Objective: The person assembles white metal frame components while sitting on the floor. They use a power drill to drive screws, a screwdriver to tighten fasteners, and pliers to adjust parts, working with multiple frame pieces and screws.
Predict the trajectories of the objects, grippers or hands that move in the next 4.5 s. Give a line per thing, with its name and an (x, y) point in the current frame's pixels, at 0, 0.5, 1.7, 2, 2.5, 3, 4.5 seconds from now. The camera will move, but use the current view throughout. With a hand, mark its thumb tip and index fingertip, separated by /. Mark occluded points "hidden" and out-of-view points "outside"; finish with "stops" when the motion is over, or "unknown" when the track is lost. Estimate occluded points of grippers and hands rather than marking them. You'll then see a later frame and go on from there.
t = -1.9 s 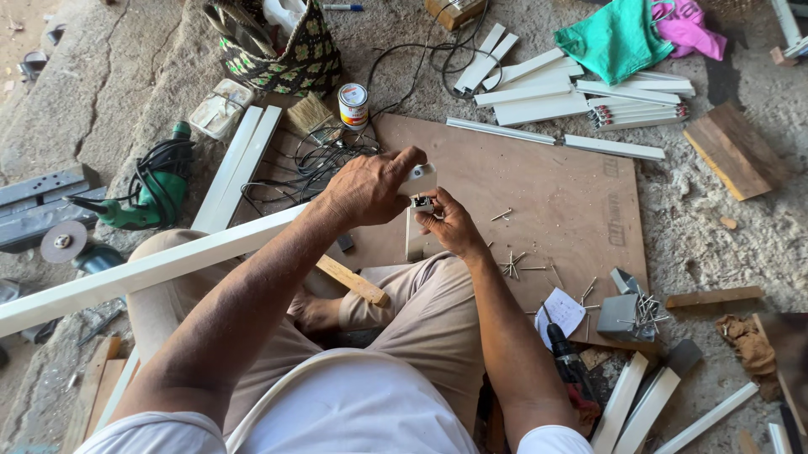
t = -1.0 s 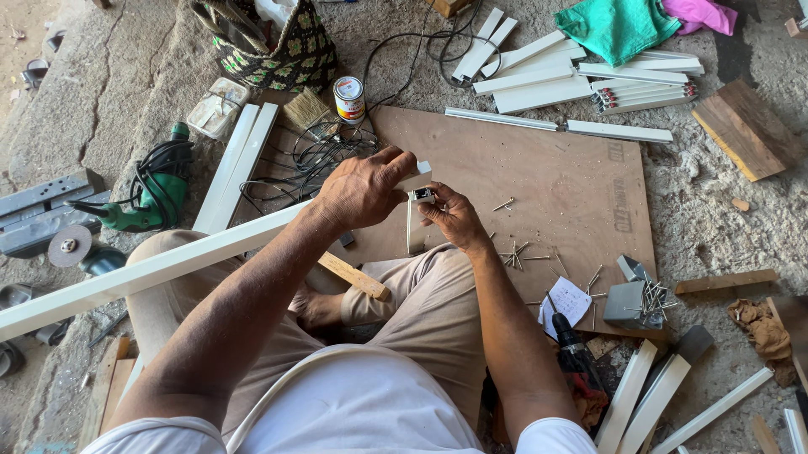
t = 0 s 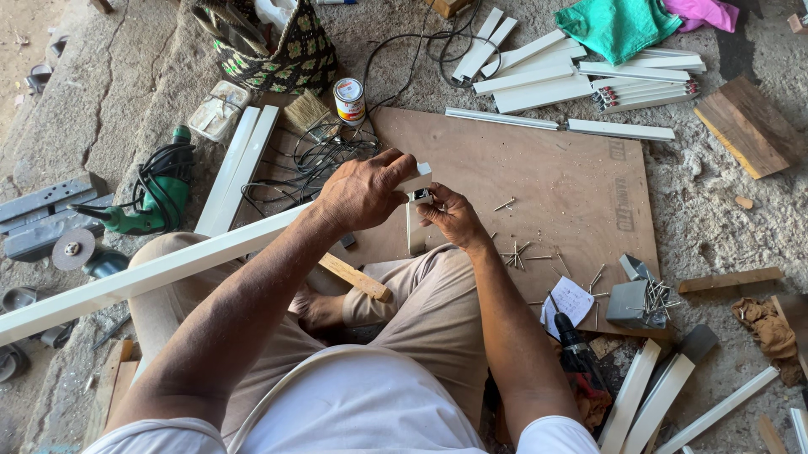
long white metal bar: (208, 253) (232, 247) (237, 227) (232, 231) (202, 251) (214, 265) (231, 261)
short white metal tube: (417, 227) (424, 224) (422, 203) (416, 207) (413, 216) (403, 233) (381, 227)
left hand: (405, 198)/(409, 170) (418, 197)/(424, 163) (417, 179)/(407, 162) (414, 183)/(401, 166) (408, 196)/(393, 175) (394, 213)/(377, 205) (373, 217)/(363, 194)
right hand: (419, 205)/(414, 192) (427, 202)/(423, 191) (434, 170)/(427, 158) (428, 175)/(421, 163) (411, 170)/(407, 160) (390, 190)/(396, 185) (454, 309)/(468, 308)

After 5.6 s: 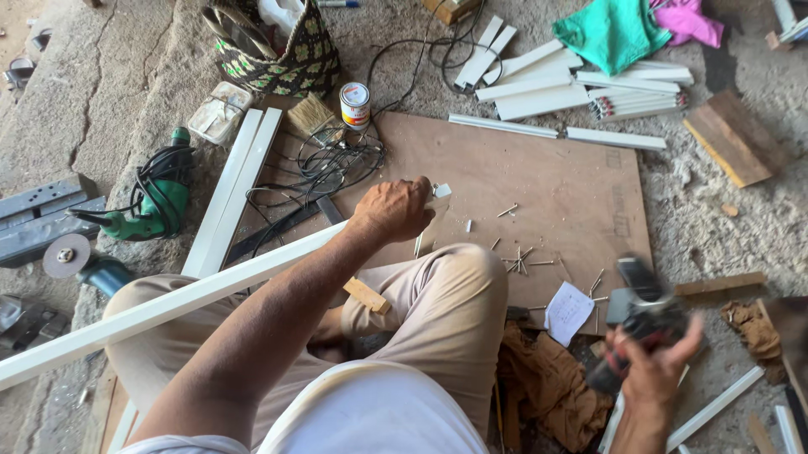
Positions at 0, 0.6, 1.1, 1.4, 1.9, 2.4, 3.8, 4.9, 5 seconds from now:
long white metal bar: (215, 288) (238, 275) (236, 277) (234, 276) (229, 272) (225, 271) (213, 276) (206, 278) (204, 278)
short white metal tube: (427, 237) (442, 233) (436, 236) (430, 239) (419, 239) (409, 246) hidden hidden hidden
black and red cordless drill: (644, 322) (660, 49) (624, 40) (594, 49) (519, 69) (477, 75) (381, 125) (356, 128) (353, 131)
left hand: (429, 213)/(415, 196) (455, 206)/(444, 186) (453, 205)/(442, 185) (447, 207)/(435, 189) (436, 208)/(424, 189) (434, 205)/(416, 198) (417, 219)/(401, 213) (411, 222)/(395, 212) (410, 222)/(395, 214)
right hand: (619, 335)/(696, 311) (625, 81)/(628, 43) (626, 63)/(556, 60) (600, 73)/(531, 70) (526, 71)/(456, 83) (481, 70)/(410, 89) (418, 116)/(362, 137) (412, 118)/(358, 143) (412, 124)/(359, 145)

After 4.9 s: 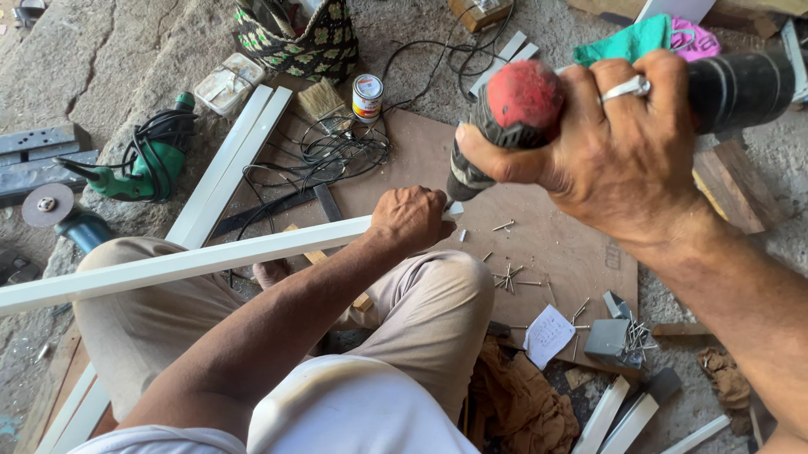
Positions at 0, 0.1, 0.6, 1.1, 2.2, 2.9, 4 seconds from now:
long white metal bar: (223, 257) (221, 257) (218, 256) (214, 255) (203, 255) (243, 239) (201, 251)
short white metal tube: hidden hidden hidden hidden (415, 251) (423, 236) (425, 239)
black and red cordless drill: (549, 107) (541, 110) (516, 114) (504, 120) (527, 382) (524, 369) (531, 362)
green and yellow screwdriver: hidden hidden hidden hidden (464, 404) (464, 404) (558, 303)
left hand: (450, 227)/(433, 215) (449, 227)/(433, 216) (446, 227)/(427, 217) (443, 227)/(425, 217) (424, 220)/(421, 203) (421, 216)/(415, 197) (419, 211)/(429, 192)
right hand: (522, 114)/(461, 132) (519, 121)/(462, 134) (511, 123)/(446, 134) (503, 123)/(441, 139) (507, 387)/(560, 393) (502, 379)/(543, 367) (554, 279)/(554, 286)

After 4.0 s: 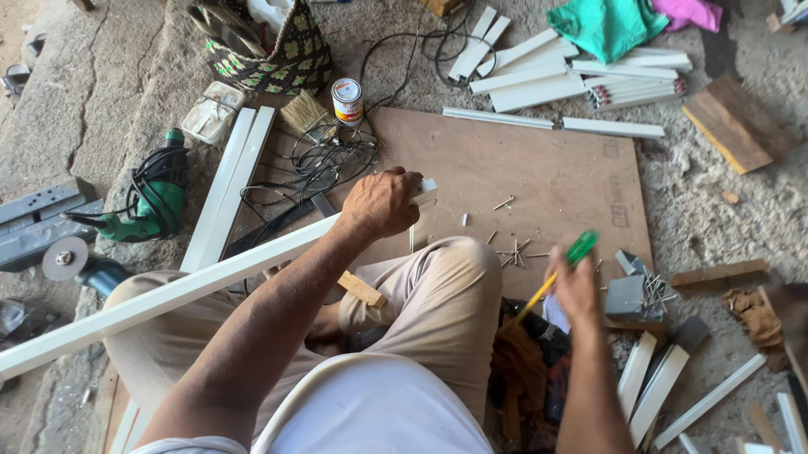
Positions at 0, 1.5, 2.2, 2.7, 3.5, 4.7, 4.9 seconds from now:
long white metal bar: (208, 280) (139, 305) (133, 302) (171, 289) (240, 263) (246, 258) (243, 252)
green and yellow screwdriver: (559, 271) (479, 30) (483, 51) (377, 48) outside (412, 60) (465, 70)
left hand: (407, 206)/(414, 186) (425, 174)/(432, 163) (440, 190)/(428, 182) (437, 200)/(425, 180) (465, 205)/(468, 190) (470, 216)/(472, 201) (470, 219)/(470, 203)
right hand: (554, 248)/(556, 255) (492, 16)/outside outside outside outside/(458, 9) outside/(516, 54) outside/(542, 61)

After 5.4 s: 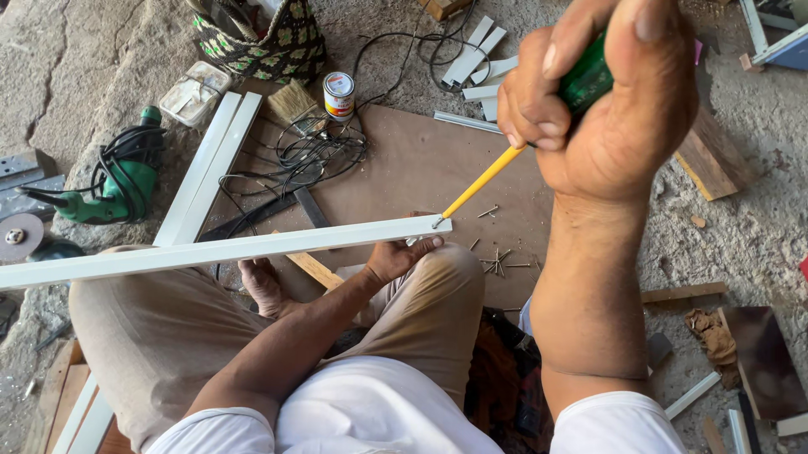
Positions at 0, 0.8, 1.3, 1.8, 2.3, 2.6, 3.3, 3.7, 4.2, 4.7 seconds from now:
long white metal bar: (227, 250) (205, 241) (201, 244) (190, 241) stops
short white metal tube: hidden (405, 247) (402, 243) (400, 239) (398, 238) (397, 239) (391, 245) stops
green and yellow screwdriver: (549, 116) (528, 103) (476, 79) (452, 209) (436, 215) (467, 217) (504, 84) (488, 84) (485, 93) (489, 89)
left hand: (440, 242)/(440, 222) (404, 216)/(404, 205) (405, 222)/(397, 207) (398, 214)/(393, 197) (393, 217)/(386, 197) (392, 216)/(388, 198) (398, 220)/(398, 196) (403, 221)/(401, 199) (403, 220)/(398, 198) (429, 209)/(423, 191)
right hand: (657, 28)/(563, 95) (630, 4)/(534, 69) outside/(468, 39) (426, 214)/(428, 181) (409, 217)/(415, 203) (438, 196)/(435, 178) outside outside outside/(514, 17) outside

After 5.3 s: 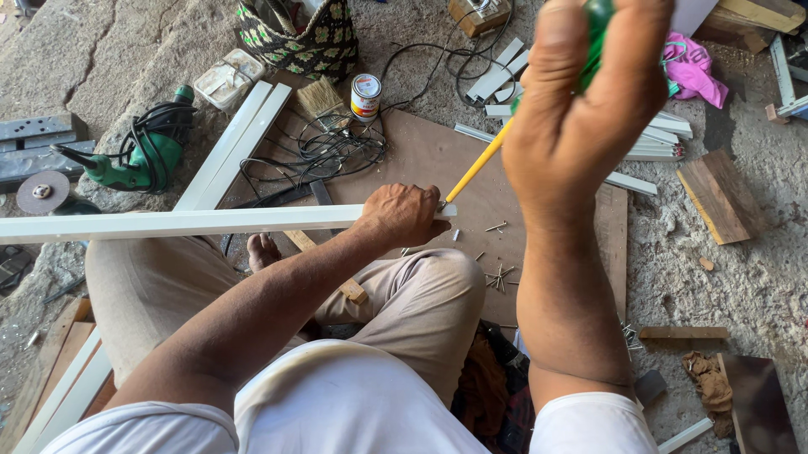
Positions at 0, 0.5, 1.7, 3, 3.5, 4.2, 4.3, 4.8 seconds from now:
long white metal bar: (225, 221) (223, 222) (224, 224) (239, 225) (233, 227) (206, 221) (206, 220) (198, 220)
short white metal tube: (410, 251) (408, 252) hidden hidden hidden (421, 237) stops
green and yellow screwdriver: (537, 101) (498, 124) (464, 94) (501, 106) (509, 121) (502, 348) (474, 375) hidden
left hand: (446, 229)/(426, 205) (439, 229)/(420, 206) (441, 227)/(422, 212) (437, 226)/(423, 204) (437, 226)/(426, 205) (421, 196)/(443, 174) (430, 197)/(445, 177) (431, 193)/(428, 177)
right hand: (567, 28)/outside (559, 85)/(513, 51) outside (520, 37)/(499, 75) (544, 10)/(529, 42) (502, 283)/(503, 300) (474, 303)/(484, 318) (447, 234)/(475, 218)

